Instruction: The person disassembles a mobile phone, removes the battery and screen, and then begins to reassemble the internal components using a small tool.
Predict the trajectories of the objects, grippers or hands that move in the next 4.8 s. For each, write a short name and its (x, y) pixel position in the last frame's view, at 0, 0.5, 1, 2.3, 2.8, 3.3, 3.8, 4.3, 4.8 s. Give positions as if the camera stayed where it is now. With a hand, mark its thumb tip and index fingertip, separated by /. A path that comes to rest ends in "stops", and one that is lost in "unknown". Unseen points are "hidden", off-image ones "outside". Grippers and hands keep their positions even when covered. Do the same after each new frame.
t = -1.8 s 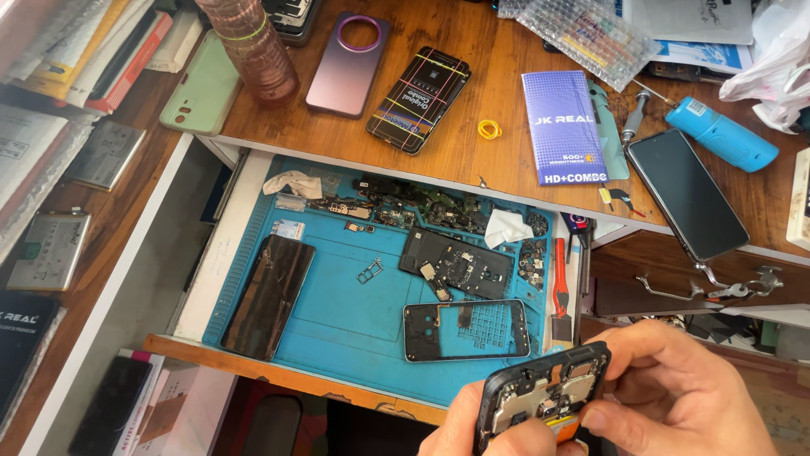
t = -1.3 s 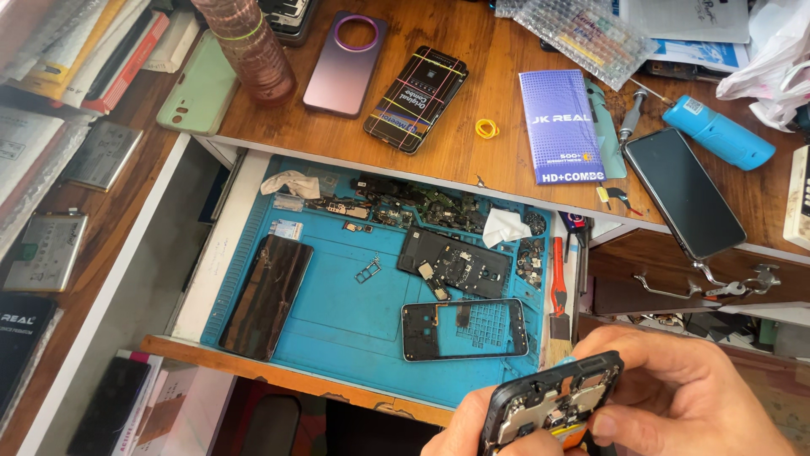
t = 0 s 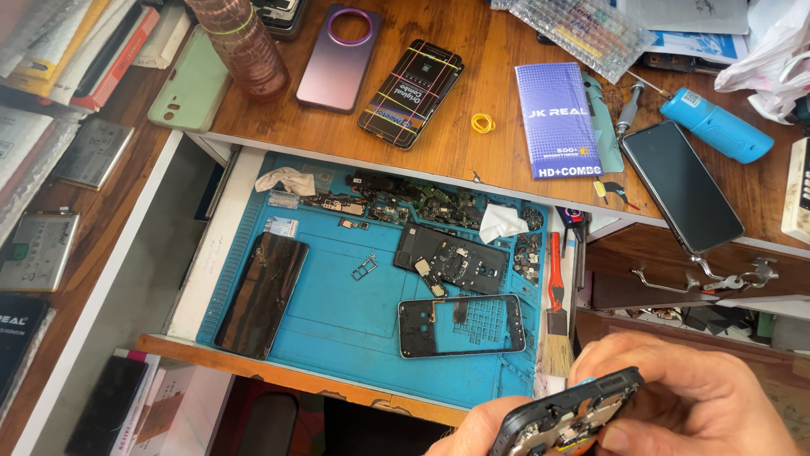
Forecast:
opened phone with exposed battery: (562, 434) (568, 435) (571, 435) (520, 430) (516, 433) (521, 436) (534, 436) (533, 431) (526, 421)
left hand: (542, 442)/(536, 404) (550, 450)/(544, 415) (550, 451)/(544, 418) (548, 430)/(525, 374) (552, 418)/(509, 382) (541, 423)/(515, 386) (539, 427)/(530, 393) (547, 425)/(525, 385) (540, 415)/(525, 378)
right hand: (603, 428)/(589, 396) (608, 432)/(593, 395) (607, 436)/(594, 397) (562, 441)/(556, 405) outside/(555, 416) outside/(557, 413) outside/(557, 417) (572, 446)/(556, 405) (558, 422)/(549, 383)

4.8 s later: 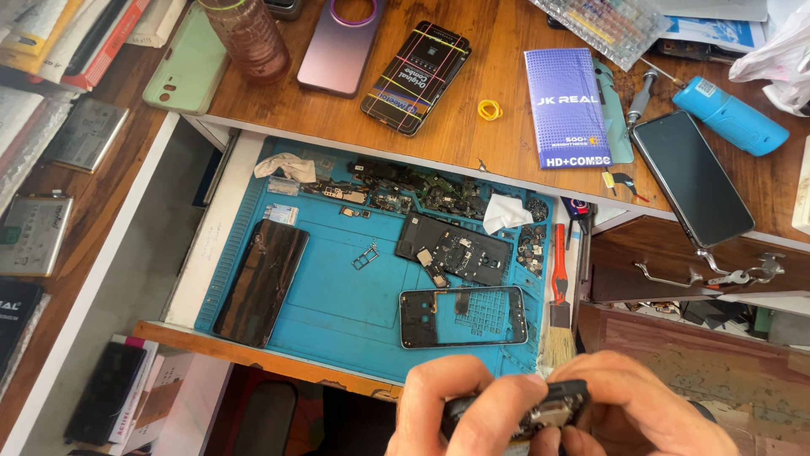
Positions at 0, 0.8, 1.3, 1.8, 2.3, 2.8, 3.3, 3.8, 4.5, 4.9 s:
opened phone with exposed battery: (534, 421) (512, 398) (541, 321) (558, 333) (558, 338) (560, 348) (557, 355) (555, 359) (536, 363) (522, 364)
left hand: (551, 416)/(538, 379) (472, 355)/(469, 320) (489, 355)/(491, 322) (488, 370)/(499, 346) (489, 378)/(497, 351) (490, 384)/(496, 362) (487, 371)/(483, 364) (485, 362)/(486, 340) (487, 375)/(484, 346) (469, 374)/(467, 338)
right hand: (565, 421)/(557, 381) (543, 411)/(519, 331) (556, 340)/(552, 289) (573, 362)/(577, 293) (571, 373)/(574, 305) (576, 382)/(585, 309) (573, 396)/(583, 317) (569, 398)/(581, 322) (566, 349)/(568, 302) (563, 319)/(572, 293)

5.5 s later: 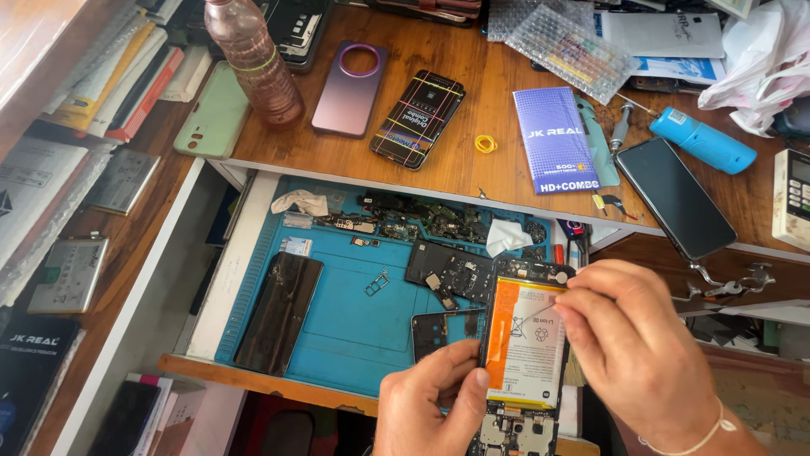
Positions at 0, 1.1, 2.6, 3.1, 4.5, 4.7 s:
opened phone with exposed battery: (525, 361) (520, 354) (541, 374) (538, 389) (525, 406) (524, 405)
left hand: (480, 372)/(478, 344) (468, 352)/(474, 343) (484, 383)/(485, 354) (484, 366)/(486, 329) (472, 341)/(475, 329) (470, 341)/(472, 335)
right hand: (556, 311)/(567, 294) (546, 380)/(540, 326) (569, 406)/(569, 344) (560, 420)/(553, 355) (537, 420)/(534, 372) (538, 420)/(533, 374)

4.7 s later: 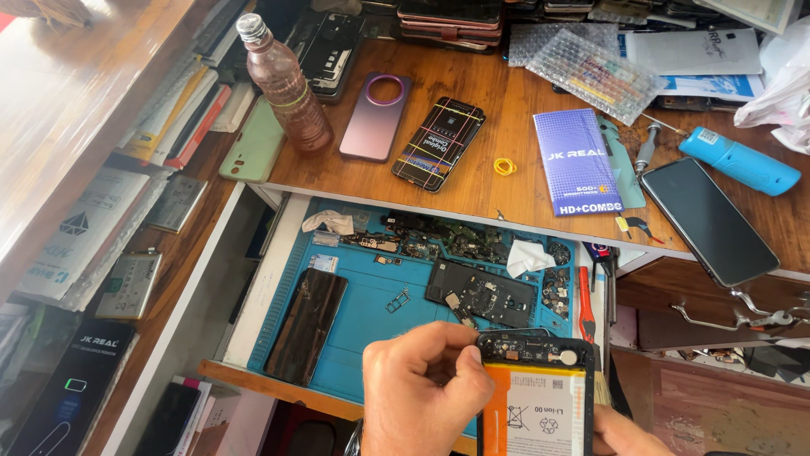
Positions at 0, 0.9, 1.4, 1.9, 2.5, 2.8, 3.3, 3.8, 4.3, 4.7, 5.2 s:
opened phone with exposed battery: (535, 424) (531, 430) (525, 433) (517, 432) (544, 405) (541, 410) (546, 409) (551, 409) stops
left hand: (471, 353)/(474, 348) (495, 371)/(505, 363) (494, 367)/(501, 366) (494, 367)/(493, 361) (505, 384)/(499, 366) (510, 393)/(504, 375) (523, 394)/(511, 374) (526, 394)/(524, 368) (532, 395)/(524, 375) stops
right hand: (557, 443)/(554, 396) (528, 364)/(520, 350) (529, 373)/(527, 360) (520, 376)/(529, 353) (544, 385)/(566, 359) (554, 393)/(577, 368) (561, 393)/(585, 368) (563, 396)/(589, 368) (559, 400)/(593, 373) (564, 405)/(602, 379) (565, 405)/(604, 385)

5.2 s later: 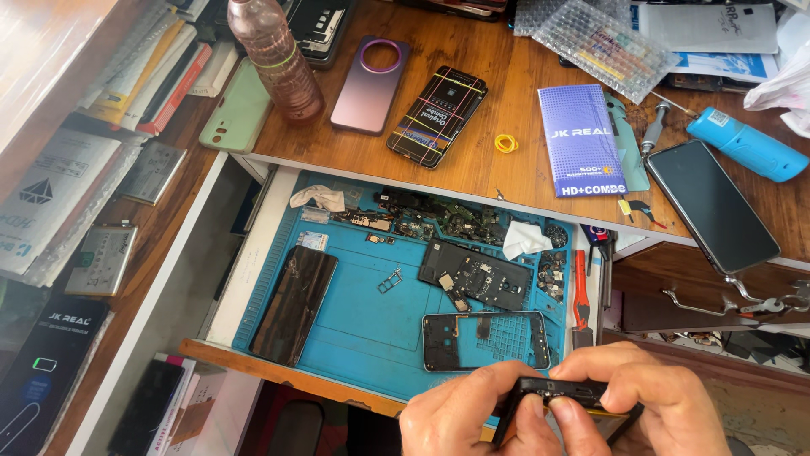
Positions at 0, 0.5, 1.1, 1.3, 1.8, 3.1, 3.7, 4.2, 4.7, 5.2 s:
opened phone with exposed battery: (561, 408) (564, 407) (563, 431) (563, 431) (579, 404) (544, 409) (544, 411) (545, 413) (544, 415) (550, 334)
left hand: (537, 392)/(524, 374) (534, 387)/(525, 366) (514, 380)/(531, 361) (518, 381)/(534, 355) (531, 378)/(548, 352) (499, 341)/(517, 333) (506, 345)/(525, 334) (499, 346)/(522, 335) (511, 352)/(521, 343) (446, 301)/(492, 302)
right hand: (567, 399)/(611, 381) (568, 389)/(616, 379) (562, 375)/(571, 357) (556, 375)/(571, 357) (555, 374)/(579, 355) (557, 386)/(561, 353) (553, 395)/(564, 364) (559, 395)/(566, 363) (559, 395)/(561, 364) (608, 315)/(597, 293)

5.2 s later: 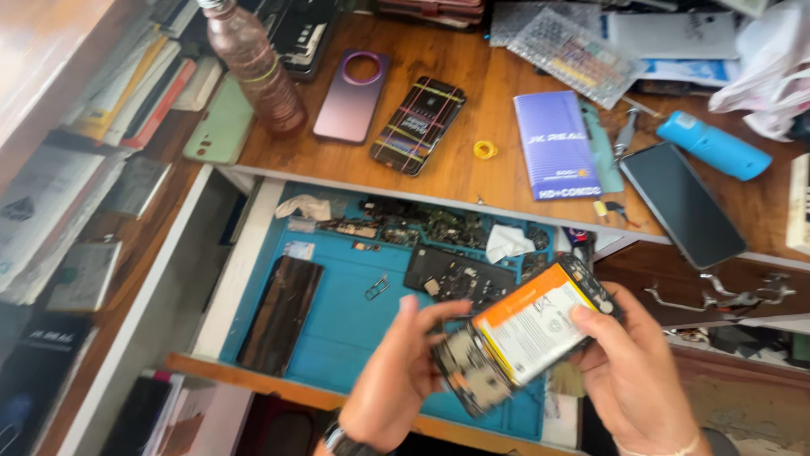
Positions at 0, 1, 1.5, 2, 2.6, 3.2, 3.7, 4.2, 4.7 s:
opened phone with exposed battery: (525, 332) (435, 349) (352, 353) (350, 379) (377, 367) (407, 376) (418, 380) (417, 379) (430, 391)
black hollow phone frame: (459, 326) (459, 326) (459, 326) (426, 337) (432, 346) (442, 377) stops
left hand: (422, 304)/(469, 304) (375, 300)/(447, 281) (271, 317)/(338, 277) (260, 339)/(317, 294) (294, 323)/(350, 280) (334, 320)/(390, 285) (353, 317)/(413, 287) (345, 316)/(407, 283) (355, 322)/(421, 291)
right hand: (580, 310)/(570, 290) (474, 385)/(464, 372) (501, 352)/(491, 319) (499, 377)/(474, 312) (478, 377)/(473, 306) (424, 347)/(420, 331) (431, 348)/(438, 336) (465, 368)/(460, 349) (463, 403)/(450, 363)

